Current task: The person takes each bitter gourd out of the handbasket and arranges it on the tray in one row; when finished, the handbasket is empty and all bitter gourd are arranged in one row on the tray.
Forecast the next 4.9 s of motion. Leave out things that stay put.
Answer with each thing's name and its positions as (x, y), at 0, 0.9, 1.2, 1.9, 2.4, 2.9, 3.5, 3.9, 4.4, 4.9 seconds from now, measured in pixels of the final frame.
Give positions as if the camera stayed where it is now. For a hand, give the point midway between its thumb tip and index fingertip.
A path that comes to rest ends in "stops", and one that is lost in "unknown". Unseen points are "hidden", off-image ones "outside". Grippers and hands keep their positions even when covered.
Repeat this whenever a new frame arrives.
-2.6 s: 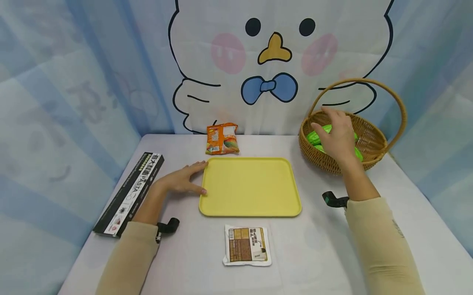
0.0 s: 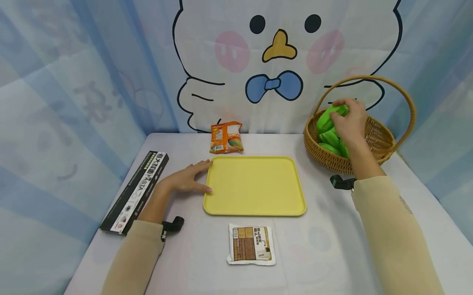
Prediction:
green bitter gourd: (330, 118) (269, 152) (259, 160) (238, 172) (230, 177) (227, 178) (222, 179) stops
right hand: (332, 108) (272, 142) (258, 151) (236, 164) (227, 168) (225, 168) (220, 170) (220, 169) (239, 155) (274, 137)

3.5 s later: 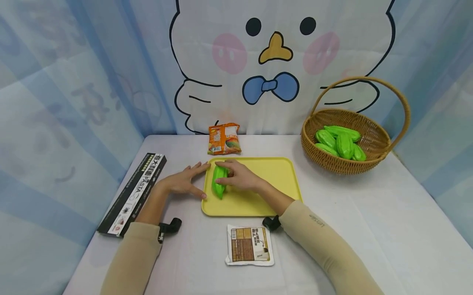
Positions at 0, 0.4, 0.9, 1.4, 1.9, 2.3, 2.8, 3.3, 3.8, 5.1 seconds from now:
right hand: (218, 171) (218, 170) (236, 156) (271, 138) (293, 127) (313, 121) (329, 119) (343, 125) (340, 134) (339, 138)

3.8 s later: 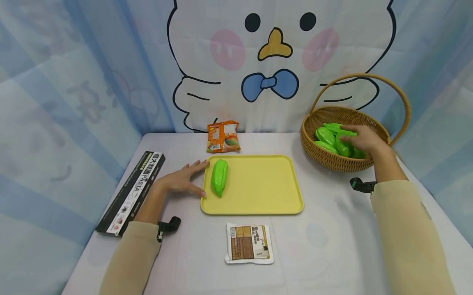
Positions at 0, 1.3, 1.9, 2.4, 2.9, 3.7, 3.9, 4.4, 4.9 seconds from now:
green bitter gourd: (344, 143) (344, 143) (342, 135) (328, 120) (305, 125) (271, 140) (262, 149) (250, 153) (243, 165)
right hand: (339, 132) (339, 136) (337, 126) (325, 114) (305, 120) (272, 137) (262, 144) (249, 148) (241, 159)

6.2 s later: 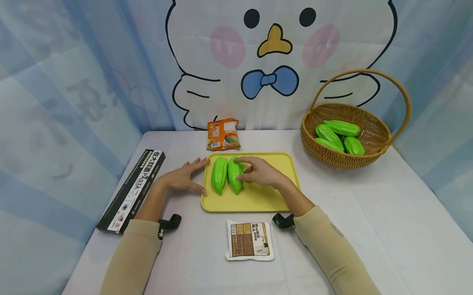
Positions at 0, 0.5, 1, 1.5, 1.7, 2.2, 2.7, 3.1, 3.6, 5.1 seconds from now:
right hand: (236, 169) (235, 169) (234, 169) (235, 169) (235, 169) (234, 170) (243, 150) (263, 132) (295, 122) (344, 122)

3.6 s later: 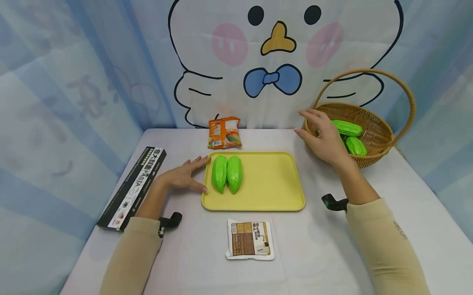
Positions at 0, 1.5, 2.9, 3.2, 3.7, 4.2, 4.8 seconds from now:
green bitter gourd: (356, 146) (356, 146) (354, 147) (353, 147) (353, 147) (352, 144) (350, 134)
right hand: (298, 122) (347, 122) (348, 141) (347, 143) (347, 144) (348, 138) (346, 125)

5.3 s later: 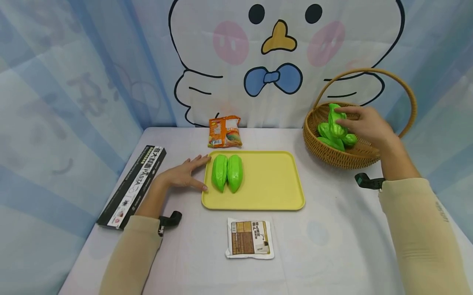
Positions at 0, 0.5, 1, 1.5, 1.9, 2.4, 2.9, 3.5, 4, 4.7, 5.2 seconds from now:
green bitter gourd: (337, 122) (311, 122) (291, 131) (278, 140) (269, 147) (260, 157) (255, 168) (252, 172) stops
right hand: (334, 116) (310, 118) (290, 128) (278, 139) (269, 147) (259, 156) (253, 165) (249, 168) (247, 168) (246, 167) (251, 153)

